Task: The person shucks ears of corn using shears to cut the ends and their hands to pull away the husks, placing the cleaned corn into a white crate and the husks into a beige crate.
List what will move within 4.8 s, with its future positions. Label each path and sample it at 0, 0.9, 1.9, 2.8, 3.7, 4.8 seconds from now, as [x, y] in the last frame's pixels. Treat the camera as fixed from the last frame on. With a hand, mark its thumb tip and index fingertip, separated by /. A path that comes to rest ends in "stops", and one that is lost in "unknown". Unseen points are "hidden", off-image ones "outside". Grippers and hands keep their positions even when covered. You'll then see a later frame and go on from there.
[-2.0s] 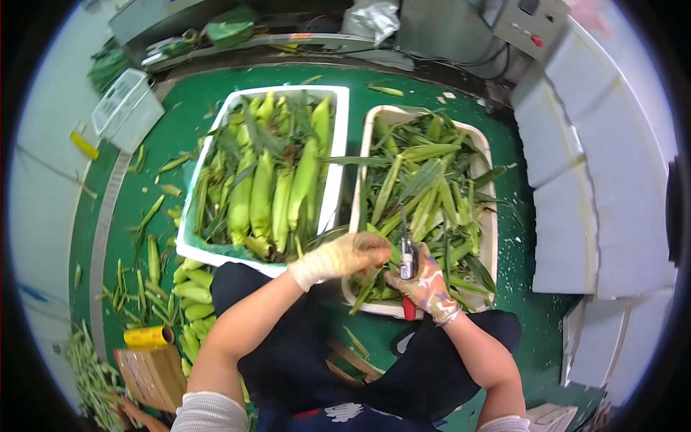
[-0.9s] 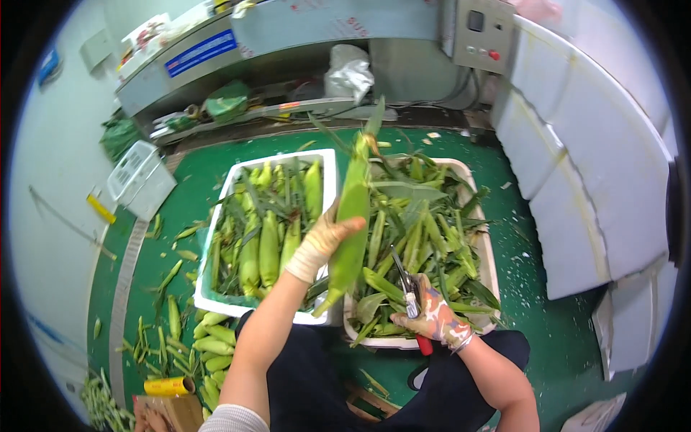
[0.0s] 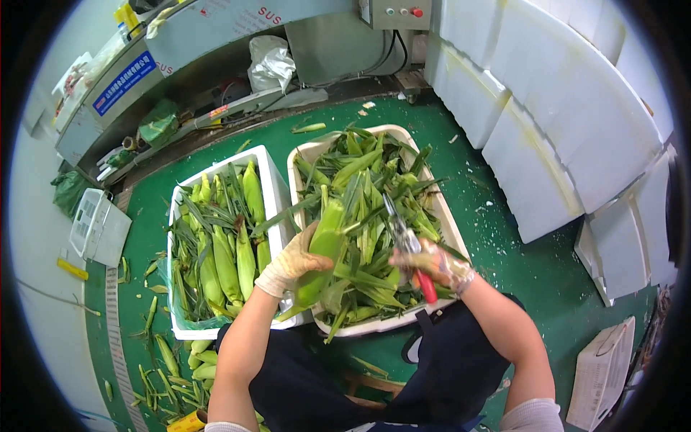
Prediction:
red-handled shears: [407, 242] [374, 257] [390, 211] [409, 242] [367, 252] [384, 258]
ear of corn: [322, 251] [328, 214] [247, 253] hidden hidden hidden
ear of corn: [246, 265] [246, 265] [246, 265] [252, 279] [293, 231] [315, 286]
left hand: [328, 267]/[324, 226] [281, 205]/[289, 206] [221, 245]/[236, 230] [256, 251]/[242, 245] [249, 217]/[254, 218] [317, 275]/[338, 270]
right hand: [390, 264]/[395, 258] [353, 268]/[386, 231] [384, 224]/[394, 206] [392, 261]/[412, 232] [355, 269]/[365, 257] [382, 285]/[383, 280]

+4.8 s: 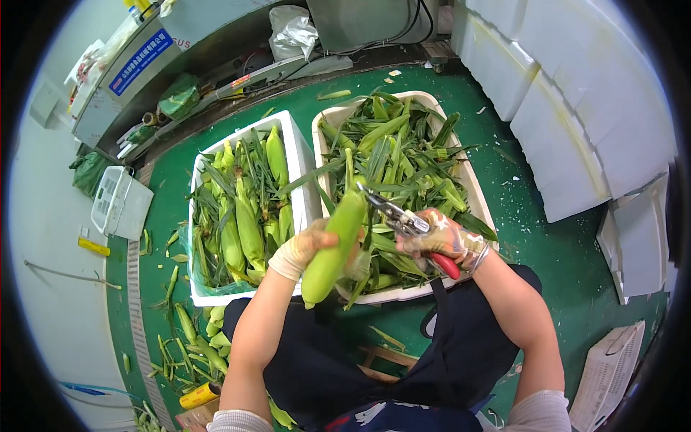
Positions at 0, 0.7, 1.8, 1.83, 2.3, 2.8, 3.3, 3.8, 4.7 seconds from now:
red-handled shears: [406, 221] [410, 169] [380, 183] [392, 169] [414, 176] [395, 179] [454, 162] [436, 190] [365, 231]
ear of corn: [333, 248] [365, 249] [367, 263] [370, 252] [359, 223] [362, 241] [158, 306] hidden hidden
ear of corn: [248, 229] [248, 229] [248, 229] [248, 229] [248, 229] [248, 229] [248, 229] [248, 229] [290, 191]
left hand: [336, 237]/[358, 234] [363, 226]/[352, 216] [376, 266]/[367, 241] [374, 264]/[362, 236] [368, 251]/[346, 219] [382, 237]/[367, 214] [146, 291]/[143, 289] [221, 213]/[220, 214] [250, 182]/[260, 193]
right hand: [402, 250]/[404, 244] [394, 170]/[409, 170] [375, 198]/[389, 179] [383, 189]/[398, 174] [381, 195]/[391, 181] [395, 193]/[405, 174] [448, 178]/[469, 169] [418, 203]/[439, 178] [341, 241]/[368, 211]

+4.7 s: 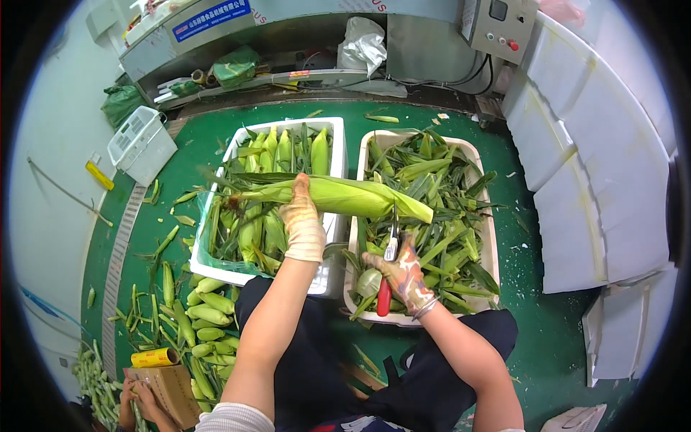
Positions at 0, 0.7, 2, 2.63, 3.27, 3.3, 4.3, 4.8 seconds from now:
red-handled shears: [390, 254] [404, 251] [423, 252] [398, 281] [424, 263] [423, 263] [365, 272] [404, 258]
ear of corn: [337, 197] [334, 218] [379, 237] [350, 259] [179, 301] [181, 310] hidden hidden
ear of corn: [250, 227] [250, 227] [250, 227] [250, 227] [250, 227] [250, 227] [314, 176] [370, 198]
pale green husk shoot: hidden hidden hidden hidden hidden hidden [341, 157] [409, 193]
left hand: [300, 175]/[300, 188] [310, 165]/[320, 172] [374, 257]/[373, 235] [357, 218]/[370, 232] [185, 273]/[177, 272] [181, 285]/[174, 283] [285, 147]/[292, 153] [338, 174]/[340, 177]
right hand: [366, 256]/[396, 237] [383, 271]/[397, 250] [407, 271]/[415, 270] [380, 299]/[389, 271] [404, 279]/[415, 268] [401, 282]/[414, 270] [347, 289]/[376, 257] [380, 268]/[415, 246]

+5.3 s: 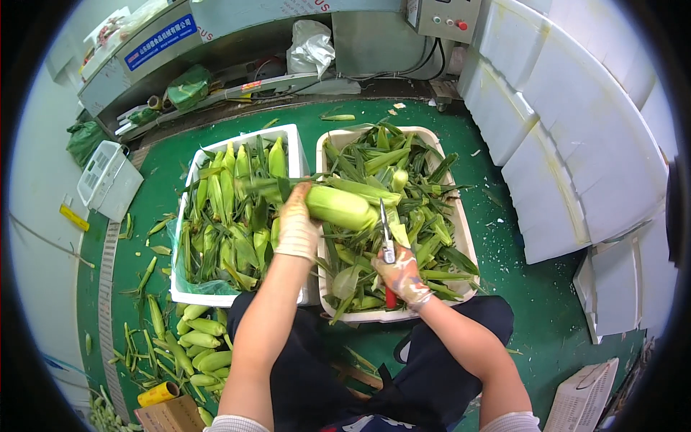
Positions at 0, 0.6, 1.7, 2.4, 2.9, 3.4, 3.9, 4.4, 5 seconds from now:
red-handled shears: [388, 251] [389, 259] [397, 241] [402, 200] [413, 202] [420, 199] [445, 197] [361, 225] [432, 200]
ear of corn: [335, 207] [365, 225] [348, 264] [364, 245] [361, 239] [358, 222] [349, 218] [346, 232] [295, 221]
left hand: [304, 180]/[309, 183] [380, 245]/[368, 219] [349, 237]/[368, 245] [362, 225]/[361, 213] [355, 213]/[351, 202] [357, 224]/[350, 200] [303, 189]/[326, 191] [353, 224]/[347, 208] [234, 171]/[262, 180]
right hand: [371, 261]/[381, 259] [364, 280]/[377, 246] [377, 259]/[384, 250] [377, 208]/[388, 200] [387, 214]/[394, 205] [398, 203]/[402, 195] [422, 205]/[424, 195] [355, 232]/[364, 214] [422, 217]/[441, 201]

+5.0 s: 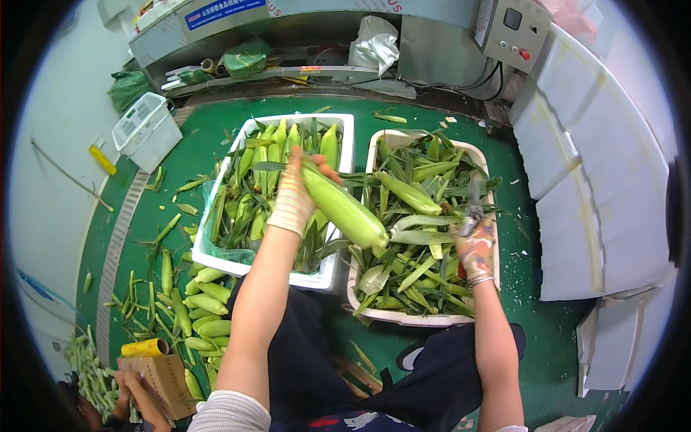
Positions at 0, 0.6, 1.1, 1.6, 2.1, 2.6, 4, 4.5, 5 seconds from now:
red-handled shears: [472, 216] [467, 248] [455, 234] [472, 219] [445, 240] [448, 250] stops
ear of corn: [342, 208] [461, 216] [421, 233] [362, 195] [379, 233] [394, 264] [404, 267] [191, 315] hidden
left hand: [294, 147]/[319, 162] [400, 249]/[391, 216] [428, 237]/[421, 220] [355, 175]/[370, 188] [398, 255]/[382, 223] [407, 281]/[403, 248] [399, 294]/[393, 260] [185, 293]/[179, 296] [299, 176]/[290, 178]
right hand: [459, 230]/[480, 219] [449, 244]/[474, 234] [438, 234]/[449, 228] [465, 219]/[481, 215] [402, 243]/[410, 219] [463, 196]/[467, 198] [442, 207]/[436, 210] [435, 268]/[466, 237] [453, 254]/[453, 247]

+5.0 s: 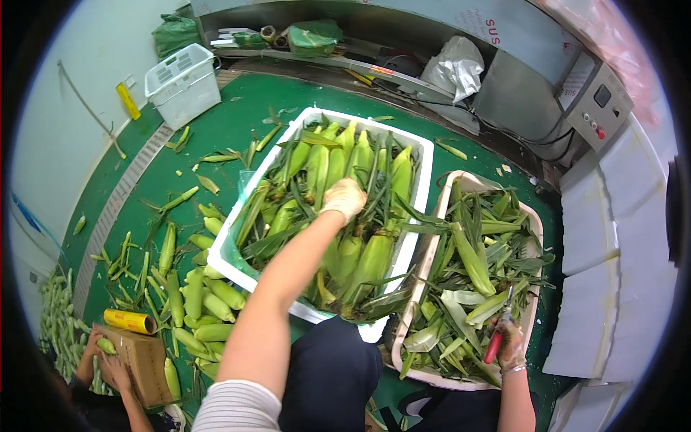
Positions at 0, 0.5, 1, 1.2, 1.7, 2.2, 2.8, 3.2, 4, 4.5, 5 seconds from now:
red-handled shears: [502, 320] [526, 305] [579, 318] [586, 323] [537, 348] [495, 391] [524, 397] [510, 364] [497, 317] [507, 309] [510, 331]
ear of corn: [361, 162] [425, 200] [541, 282] [552, 281] [465, 250] [451, 254] [450, 251] [448, 241] [481, 257] [485, 278] [473, 314]
left hand: [364, 197]/[351, 193] [383, 248]/[372, 209] [468, 259]/[489, 228] [489, 269]/[487, 273] [420, 194]/[423, 196] [420, 206]/[412, 174] [419, 227]/[411, 181] [399, 211]/[391, 175] [409, 180]/[420, 193] [434, 179]/[434, 197] [475, 209]/[466, 217]
right hand: [501, 326]/[500, 317] [527, 312]/[508, 292] [575, 300]/[569, 295] [582, 309]/[578, 298] [512, 373]/[521, 350] outside [510, 406]/[524, 375] [491, 384]/[499, 366] [475, 318]/[479, 321] [479, 314]/[505, 288] [477, 342]/[485, 317]

